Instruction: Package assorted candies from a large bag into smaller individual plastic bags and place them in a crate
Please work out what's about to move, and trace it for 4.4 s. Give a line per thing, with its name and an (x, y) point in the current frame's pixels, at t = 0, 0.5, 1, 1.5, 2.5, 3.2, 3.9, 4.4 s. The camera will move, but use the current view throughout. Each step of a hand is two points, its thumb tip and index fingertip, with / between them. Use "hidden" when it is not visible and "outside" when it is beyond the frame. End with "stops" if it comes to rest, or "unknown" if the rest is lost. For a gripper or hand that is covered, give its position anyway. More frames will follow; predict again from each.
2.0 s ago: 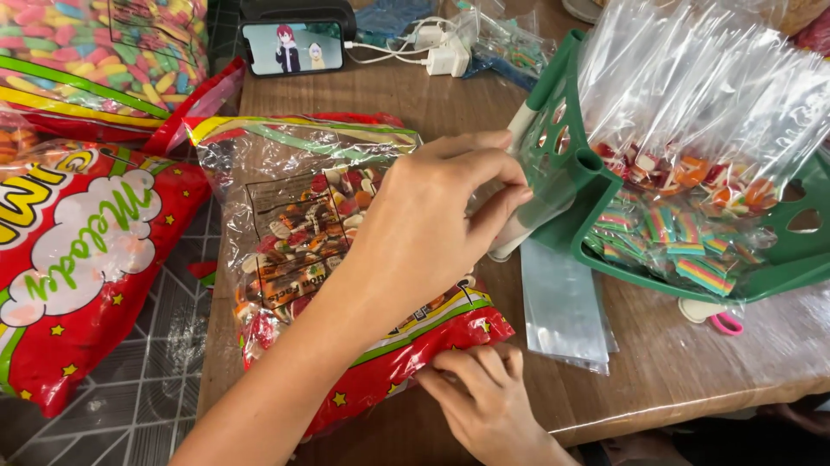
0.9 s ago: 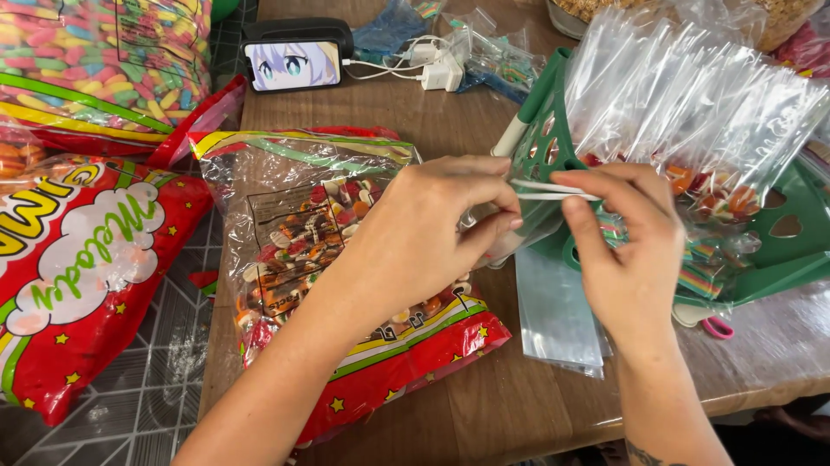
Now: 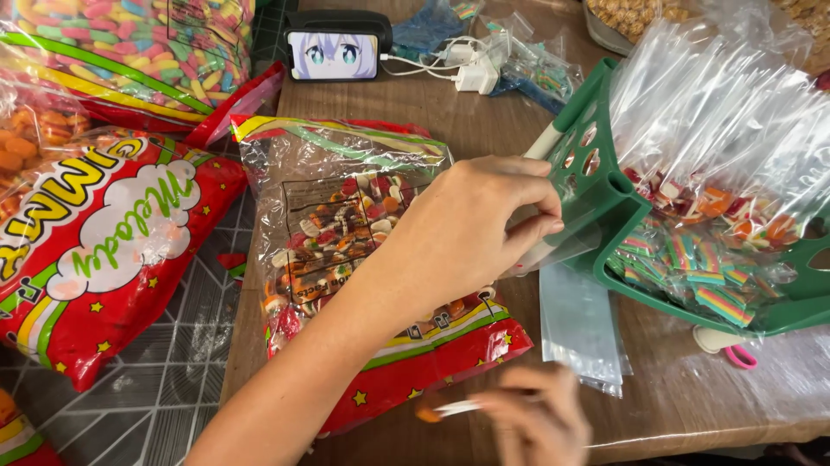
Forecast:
white plastic tweezers: (460, 406) (653, 258) hidden hidden (461, 398) (589, 234) (633, 287) (816, 297)
small clear plastic bag: (554, 239) (553, 244) (545, 240) (543, 246) (549, 249) (555, 266) (679, 253) (801, 271)
left hand: (558, 223)/(540, 230) (550, 222)/(535, 233) (547, 222)/(527, 233) (546, 221)/(530, 229) (552, 227)/(535, 230) (572, 254)/(555, 255) (715, 218)/(694, 227) outside
right hand: (490, 393)/(472, 394) (672, 268)/(673, 248) (409, 409)/(409, 402) (429, 399)/(431, 395) (491, 402)/(469, 389) (612, 241)/(603, 225) (563, 319)/(585, 276) (684, 319)/(724, 297)

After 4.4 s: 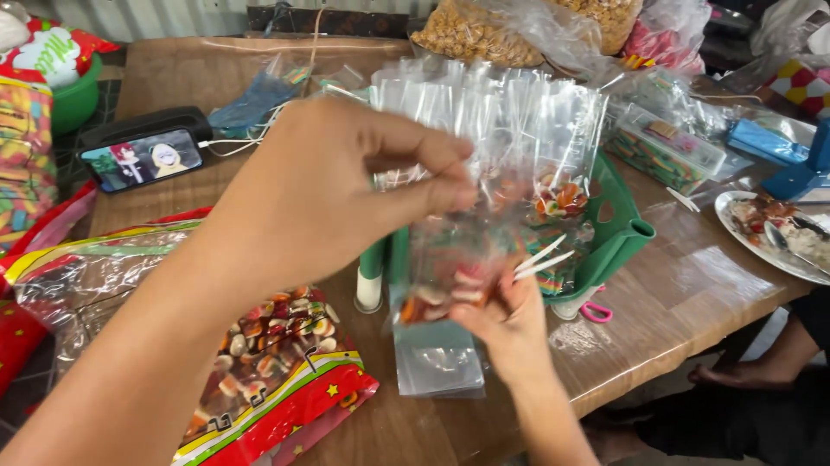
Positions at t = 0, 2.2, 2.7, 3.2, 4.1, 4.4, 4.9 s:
white plastic tweezers: (541, 260) hidden (472, 157) (561, 370) (556, 364) (551, 362) (582, 412)
small clear plastic bag: (454, 259) (412, 150) (411, 158) stops
small clear plastic bag: hidden hidden hidden hidden (439, 336) (436, 340) (508, 386)
right hand: (451, 314)/(485, 282) (382, 198)/(421, 161) (421, 185)/(467, 131) (509, 353)/(537, 361) (512, 359)/(538, 368) (507, 357)/(534, 365) (506, 412)/(559, 400)

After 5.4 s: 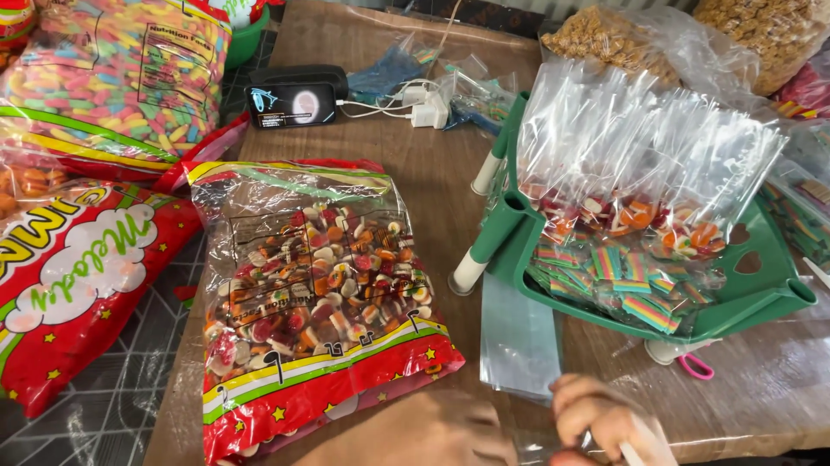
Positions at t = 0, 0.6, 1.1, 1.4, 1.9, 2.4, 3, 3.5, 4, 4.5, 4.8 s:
white plastic tweezers: (632, 453) (536, 344) (336, 440) (315, 440) hidden hidden (442, 304) (363, 461) (356, 433) (349, 407) (386, 404)
small clear plastic bag: (538, 434) (350, 275) (369, 245) (367, 240) (370, 243) (373, 249) (396, 269) (370, 267) stops
left hand: outside (255, 293)/(269, 290) (356, 287)/(352, 286) (358, 281)/(349, 278) (359, 284)/(352, 280) (359, 285)/(356, 282) (374, 304)/(361, 309) (364, 285)/(358, 283) stops
right hand: (550, 454)/(612, 450) (495, 366)/(511, 362) (376, 436)/(341, 424) (358, 436)/(315, 425) (324, 431)/(299, 424) (366, 400)/(358, 405) (461, 307)/(456, 302) (377, 452)/(365, 443) (329, 419)/(331, 428) (367, 405)/(360, 404) (408, 399)/(401, 398)

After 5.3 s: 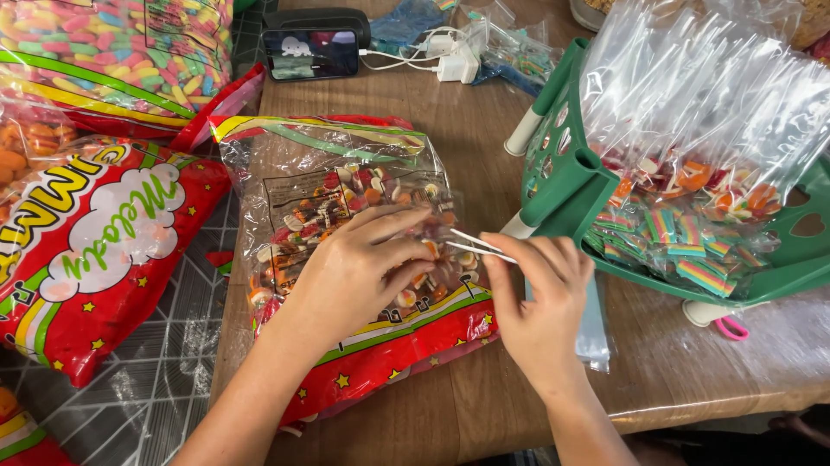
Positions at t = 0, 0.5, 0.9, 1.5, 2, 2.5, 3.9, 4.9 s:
white plastic tweezers: (480, 246) (457, 315) (440, 368) (476, 240) (369, 411) hidden (358, 409) (373, 399)
small clear plastic bag: (431, 246) (433, 239) (430, 238) (433, 246) (428, 246) (425, 247) (414, 244) (414, 246)
orange gummy candy: hidden hidden (420, 370) (443, 247) hidden hidden hidden hidden
left hand: (429, 264)/(425, 257) (423, 258)/(422, 254) (429, 260)/(422, 257) (434, 269)/(429, 263) (421, 252)/(421, 251) (424, 255)/(422, 253) (408, 241)/(411, 232) (410, 245)/(409, 238)
right hand: (490, 253)/(483, 241) (439, 354)/(439, 358) (460, 362)/(453, 356) (489, 247)/(483, 235) (387, 406)/(374, 398) (369, 384)/(358, 391) (374, 408)/(370, 400) (390, 397)/(389, 397)

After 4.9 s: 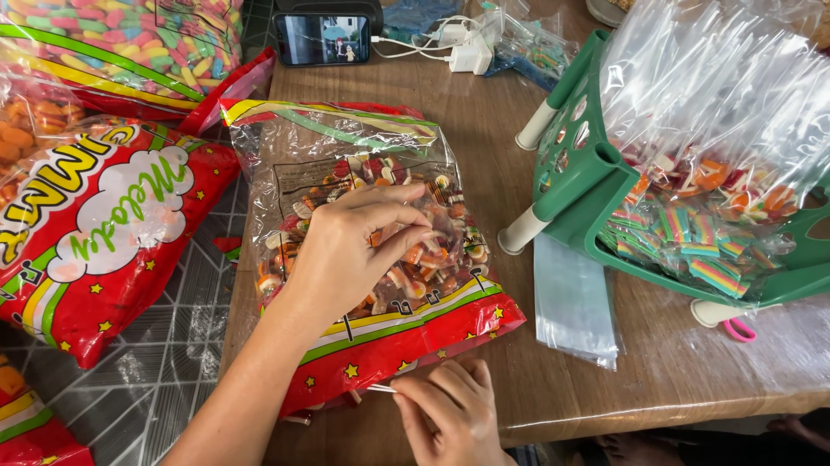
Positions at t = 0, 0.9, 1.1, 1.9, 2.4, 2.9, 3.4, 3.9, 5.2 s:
white plastic tweezers: (383, 388) (513, 318) (496, 245) (401, 381) (409, 388) (488, 227) (360, 416) hidden (357, 401)
small clear plastic bag: (428, 236) (441, 247) (444, 250) (444, 242) stops
red and white gummy candy: hidden (476, 302) (458, 228) hidden hidden hidden hidden hidden hidden
left hand: (425, 235)/(424, 227) (435, 244)/(438, 241) (444, 254)/(442, 251) (439, 247)/(441, 245) (440, 249)/(438, 249) (444, 248)/(442, 251) (438, 242)/(439, 244) stops
right hand: (399, 387)/(398, 387) (525, 318)/(518, 318) (502, 249)/(496, 245) (421, 379)/(408, 373) (431, 382)/(419, 373) (509, 238)/(500, 217) (376, 421)/(370, 400) (374, 384)/(360, 387) (375, 404)/(366, 392)

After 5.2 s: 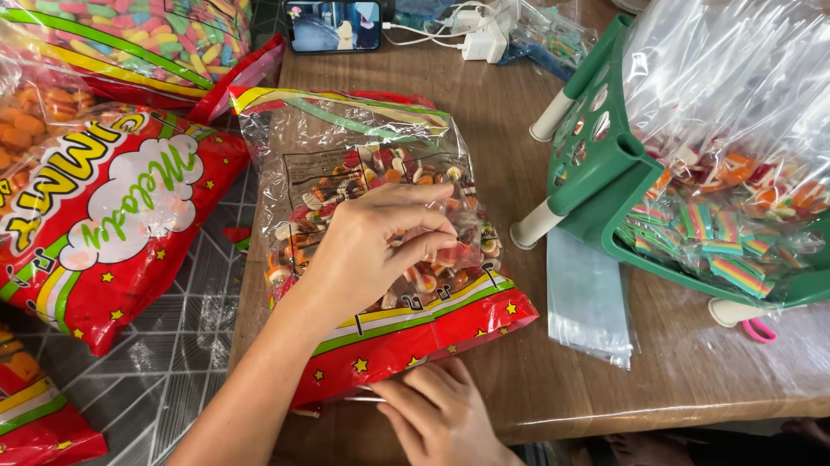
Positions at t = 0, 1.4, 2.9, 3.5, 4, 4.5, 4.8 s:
white plastic tweezers: (366, 395) (494, 226) (498, 229) (387, 370) (413, 381) (499, 234) (357, 410)
right hand: (383, 399)/(375, 386) (505, 233)/(497, 227) (512, 234)/(502, 226) (404, 364)/(400, 369) (430, 372)/(421, 366) (511, 239)/(504, 223) (376, 411)/(364, 396)

